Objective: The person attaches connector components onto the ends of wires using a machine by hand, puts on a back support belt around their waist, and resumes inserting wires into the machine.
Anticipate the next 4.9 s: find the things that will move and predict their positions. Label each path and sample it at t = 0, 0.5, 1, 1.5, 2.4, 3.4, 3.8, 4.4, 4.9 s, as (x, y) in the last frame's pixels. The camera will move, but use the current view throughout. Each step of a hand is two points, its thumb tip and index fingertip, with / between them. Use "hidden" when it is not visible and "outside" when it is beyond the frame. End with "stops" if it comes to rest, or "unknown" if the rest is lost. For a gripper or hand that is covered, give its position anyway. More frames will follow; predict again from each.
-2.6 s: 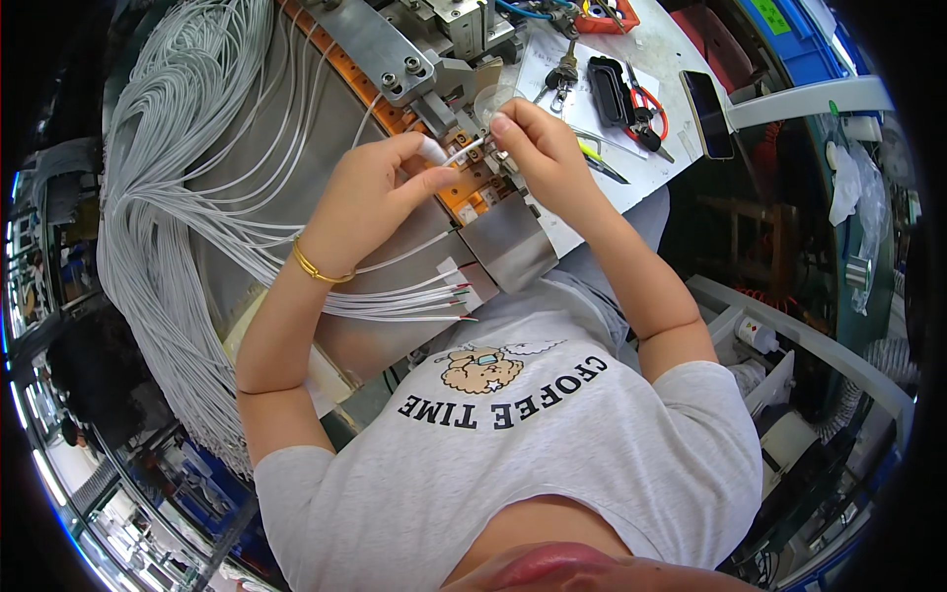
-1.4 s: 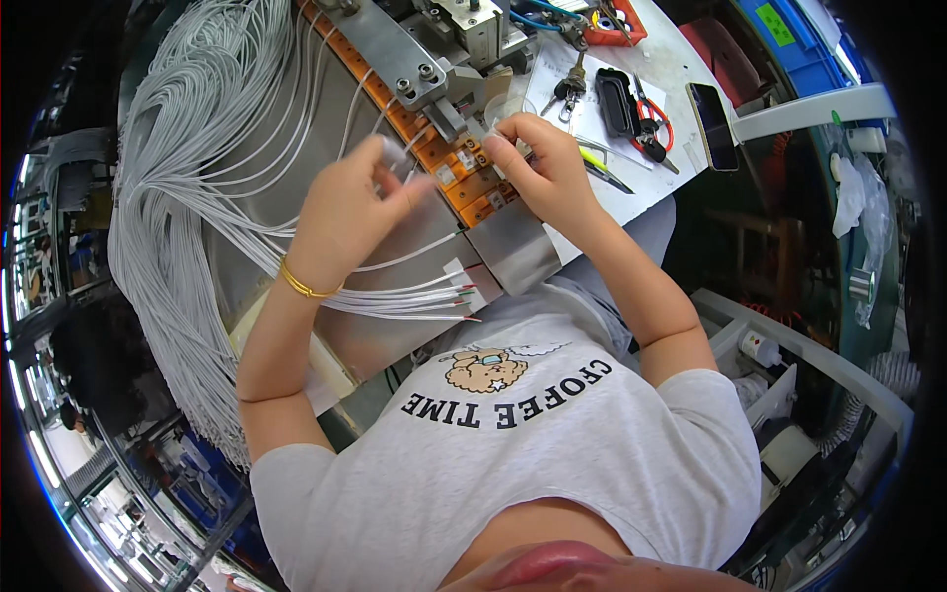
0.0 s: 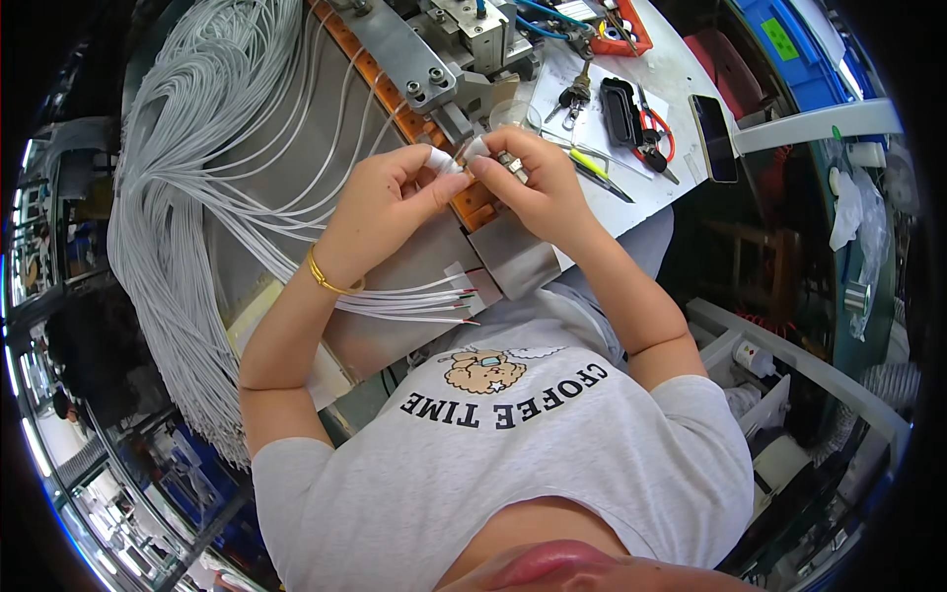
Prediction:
bunch of white cables: (392, 303) (392, 303) (392, 303) (392, 303) (392, 303) (392, 303) (392, 303) (344, 312) (305, 244)
white cable: (459, 169) (457, 173) (470, 173) (463, 166) (323, 120) (323, 120) (323, 120) (323, 120) hidden
white cable: hidden hidden hidden hidden (461, 173) (460, 165) (463, 176) (347, 123) (347, 123)
left hand: (453, 185)/(451, 181) (454, 183)/(447, 184) (459, 179)/(450, 187) (441, 177)/(425, 170) (462, 185)/(458, 193) (467, 178)/(466, 182) (454, 191)/(437, 186) (441, 338)/(430, 315) (464, 176)/(450, 196)
right hand: (475, 169)/(477, 157) (475, 183)/(480, 170) (482, 160)/(484, 170) (492, 140)/(501, 157) (481, 180)/(482, 164) (482, 147)/(488, 154) (498, 144)/(507, 156) (525, 113)/(527, 139) (479, 158)/(479, 154)

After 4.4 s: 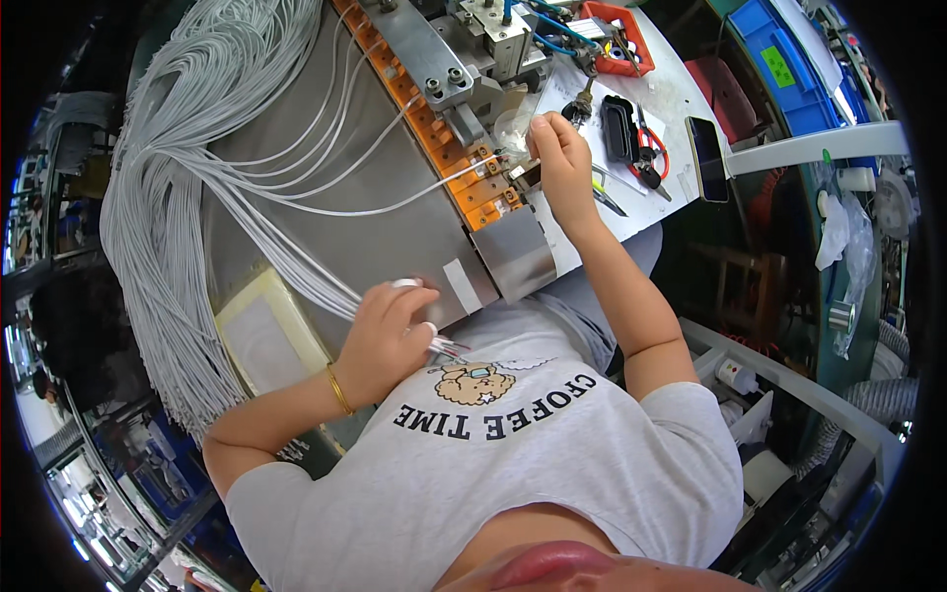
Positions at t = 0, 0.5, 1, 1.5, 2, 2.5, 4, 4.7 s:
bunch of white cables: (343, 302) (314, 228) (315, 224) (316, 224) (294, 224) (298, 229) (307, 216) (294, 224)
white cable: hidden hidden (473, 164) (475, 168) (467, 171) (370, 120) stops
left hand: (438, 335)/(429, 312) (476, 176)/(459, 196) (472, 170)/(466, 183) (464, 161)/(461, 182) (453, 162)/(436, 160) (453, 170)/(435, 163) (479, 170)/(468, 168) (453, 183)/(436, 181)
right hand: (535, 123)/(534, 149) (491, 161)/(490, 157) (482, 177)/(485, 176) (491, 170)/(494, 170) (506, 148)/(513, 161) (501, 152)/(512, 166) (486, 164)/(478, 163) (506, 146)/(506, 159)

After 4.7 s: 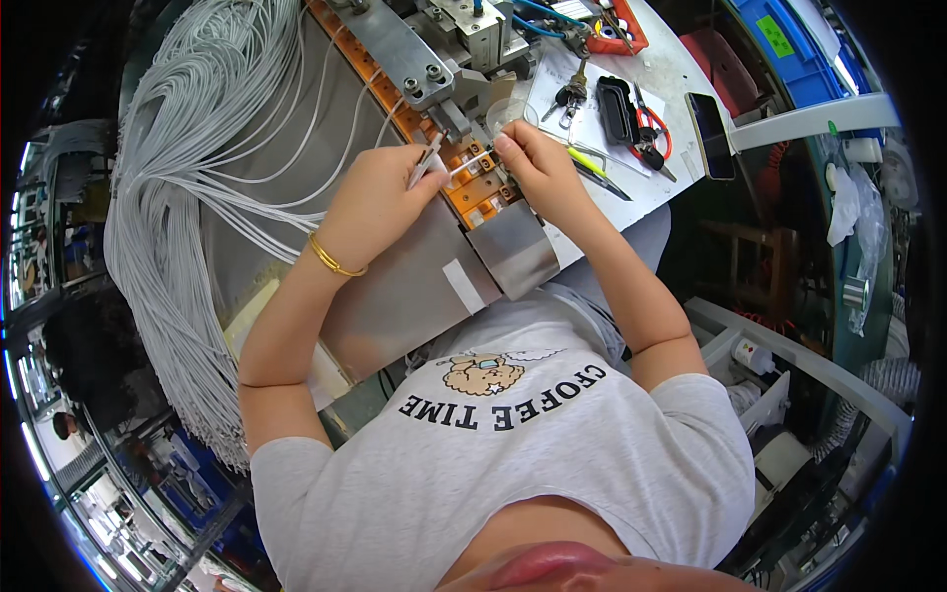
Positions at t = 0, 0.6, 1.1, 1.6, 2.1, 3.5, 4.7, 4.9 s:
bunch of white cables: (289, 237) (295, 233) (292, 227) (283, 230) (296, 229) (300, 231) (286, 233) (319, 247)
white cable: (465, 166) (464, 165) (368, 125) (368, 125) (368, 125) hidden hidden hidden
white cable: hidden hidden (467, 157) (430, 220) (465, 163) (472, 168) (461, 170) (404, 195)
left hand: (446, 181)/(429, 179) (443, 175)/(427, 168) (460, 178)/(449, 182) (465, 172)/(460, 181) (472, 175)/(460, 175) (465, 178)/(442, 178) (463, 202)/(438, 189) (438, 307)/(434, 279)
right hand: (498, 137)/(500, 150) (496, 145)/(503, 148) (482, 163)/(486, 152) (494, 169)/(496, 159) (484, 164)/(492, 160) (501, 146)/(513, 157) (536, 137)/(537, 160) (653, 273)/(648, 282)

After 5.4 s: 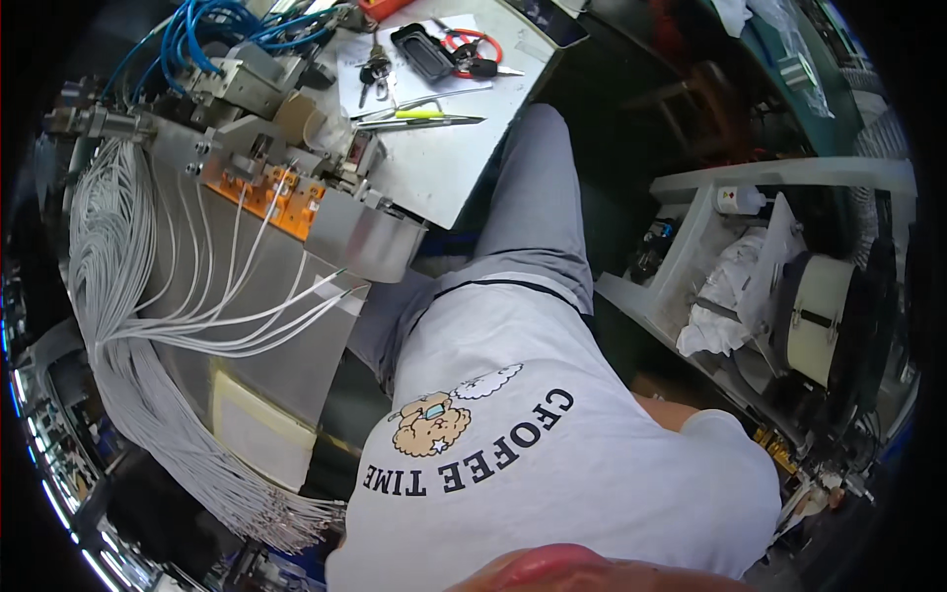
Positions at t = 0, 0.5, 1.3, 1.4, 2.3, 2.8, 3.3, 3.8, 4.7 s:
left hand: (389, 443)/(397, 430) (378, 416)/(383, 402) (367, 409)/(373, 393) (371, 400)/(378, 383) (518, 285)/(490, 243) (507, 296)/(490, 243) (500, 338)/(495, 272) (500, 344)/(497, 280) (496, 296)/(481, 246)
right hand: (608, 376)/(610, 382) (594, 335)/(586, 345) (590, 356)/(628, 303) (589, 350)/(630, 294) (560, 316)/(562, 256) (577, 305)/(565, 260) (576, 329)/(577, 270) (557, 334)/(549, 295) (566, 308)/(567, 248)

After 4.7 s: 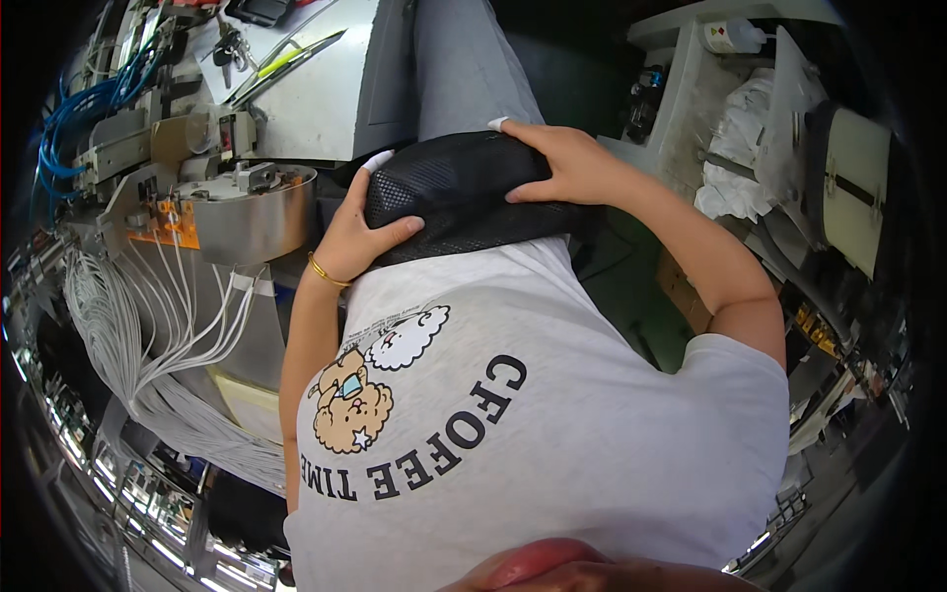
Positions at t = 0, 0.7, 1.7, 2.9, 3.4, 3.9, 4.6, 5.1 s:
left hand: (420, 216)/(397, 162) (419, 205)/(410, 186) (437, 219)/(416, 181) (405, 170)/(397, 178) (430, 190)/(414, 165) (433, 138)/(422, 142) (467, 171)/(444, 140) (438, 201)/(411, 139)
right hand: (519, 201)/(505, 129) (471, 183)/(455, 119) (523, 209)/(498, 131) (500, 140)/(506, 114) (470, 225)/(454, 215) (516, 228)/(503, 213) (557, 191)/(546, 155) (516, 175)/(493, 131)

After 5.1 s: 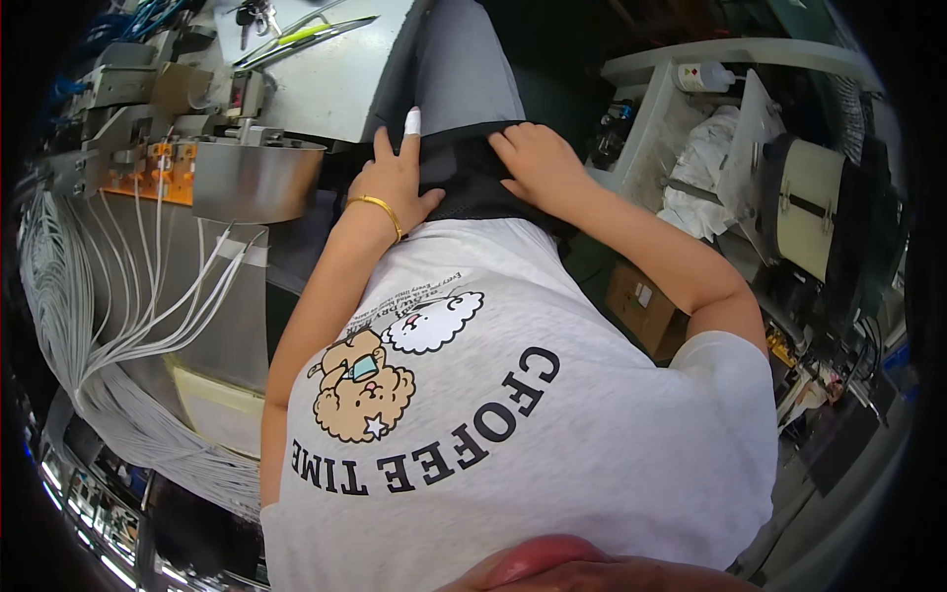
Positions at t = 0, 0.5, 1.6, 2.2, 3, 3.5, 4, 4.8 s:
left hand: (430, 199)/(412, 135) (425, 243)/(437, 237) (440, 215)/(415, 144) (425, 221)/(413, 156) (429, 226)/(416, 163) (452, 200)/(431, 143) (461, 187)/(431, 126) (462, 169)/(440, 116)
right hand: (506, 181)/(491, 138) (516, 175)/(511, 131) (513, 210)/(521, 166) (517, 209)/(523, 162) (518, 219)/(530, 164) (533, 193)/(534, 151) (528, 170)/(531, 148) (546, 168)/(530, 145)

